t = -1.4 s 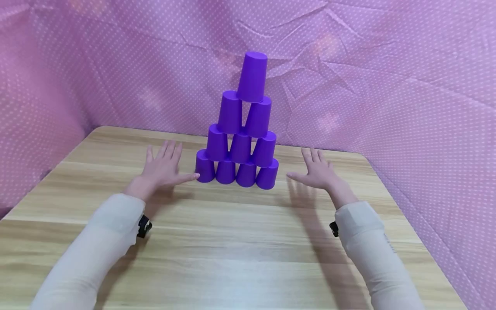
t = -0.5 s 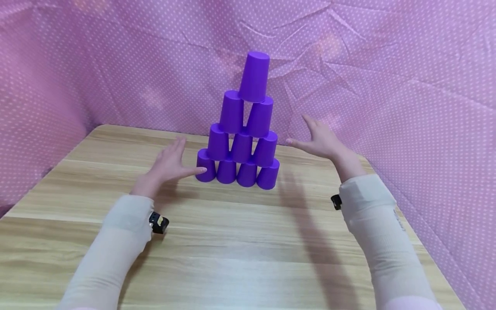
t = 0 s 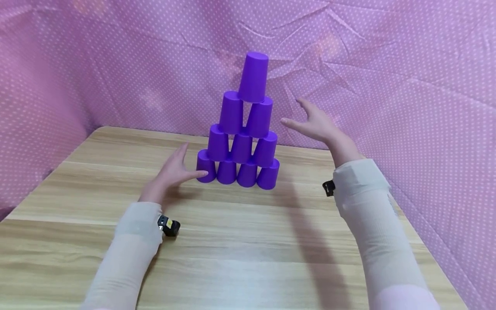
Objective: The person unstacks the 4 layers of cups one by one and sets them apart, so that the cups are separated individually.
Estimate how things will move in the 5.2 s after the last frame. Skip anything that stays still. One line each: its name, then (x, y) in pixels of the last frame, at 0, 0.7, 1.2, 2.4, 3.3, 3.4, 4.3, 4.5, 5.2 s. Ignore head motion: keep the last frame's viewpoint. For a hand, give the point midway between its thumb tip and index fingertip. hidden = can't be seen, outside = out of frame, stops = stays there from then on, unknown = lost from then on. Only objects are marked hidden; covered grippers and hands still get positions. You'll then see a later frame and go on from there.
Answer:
purple plastic cup: (253, 77) (253, 77) (256, 79) (254, 78) (285, 67) (291, 69) (318, 104) (318, 114) (316, 142)
left hand: (194, 156) (200, 158) (205, 162) stops
right hand: (287, 107) (267, 78) (258, 75) (251, 76) (281, 66) (288, 67) (316, 101) (316, 113) (313, 141)

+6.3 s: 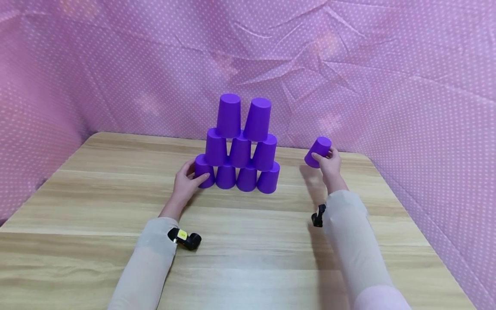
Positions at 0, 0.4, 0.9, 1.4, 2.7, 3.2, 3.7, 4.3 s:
purple plastic cup: (318, 152) (316, 154) (314, 160) stops
right hand: (317, 150) (316, 153) (314, 158) (314, 161) (321, 153) (321, 139) (317, 125) (296, 111)

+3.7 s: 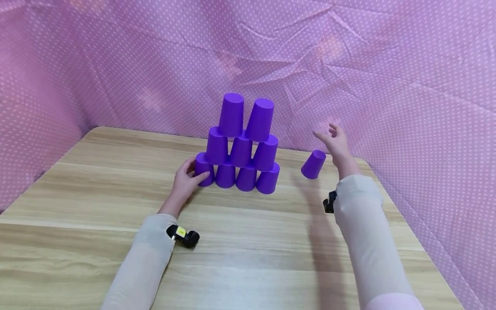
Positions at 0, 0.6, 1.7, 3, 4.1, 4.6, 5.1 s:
purple plastic cup: (260, 121) (260, 121) (260, 121) (266, 117) (302, 133) (310, 155) (320, 168)
right hand: (318, 128) (299, 113) (259, 110) (265, 107) (301, 125) (310, 147) (320, 160)

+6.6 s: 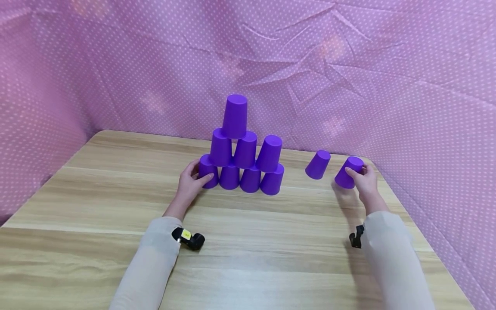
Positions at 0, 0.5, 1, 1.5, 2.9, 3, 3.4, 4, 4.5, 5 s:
right hand: (350, 165) (350, 165) (349, 168) (349, 166) (349, 129) (344, 126) (325, 117) (294, 114) (264, 109) (241, 110)

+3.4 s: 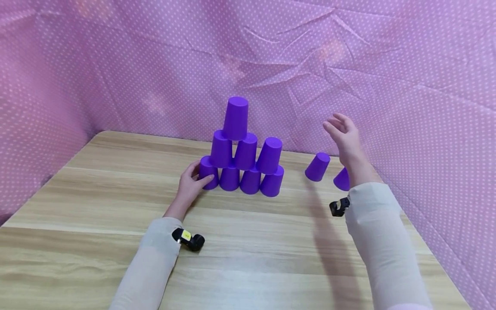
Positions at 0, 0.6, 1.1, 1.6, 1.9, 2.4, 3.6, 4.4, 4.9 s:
purple plastic cup: (236, 119) (236, 119) (236, 119) (236, 119) (236, 117) (236, 119) (264, 107) (313, 114) (337, 130)
right hand: (325, 118) (294, 115) (264, 110) (242, 111) (236, 111) (234, 111) (263, 101) (312, 108) (336, 123)

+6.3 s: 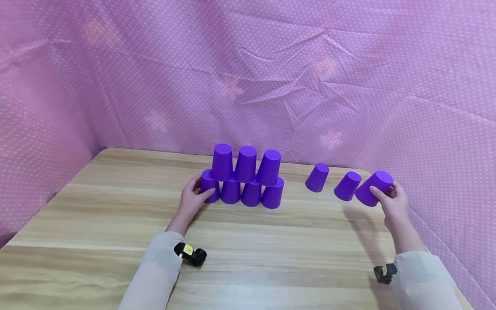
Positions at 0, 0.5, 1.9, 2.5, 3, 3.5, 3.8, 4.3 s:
purple plastic cup: (374, 189) (378, 195) (379, 200) stops
right hand: (373, 184) (376, 189) (379, 195) (381, 194) (387, 184) (388, 170) (381, 160) (360, 150)

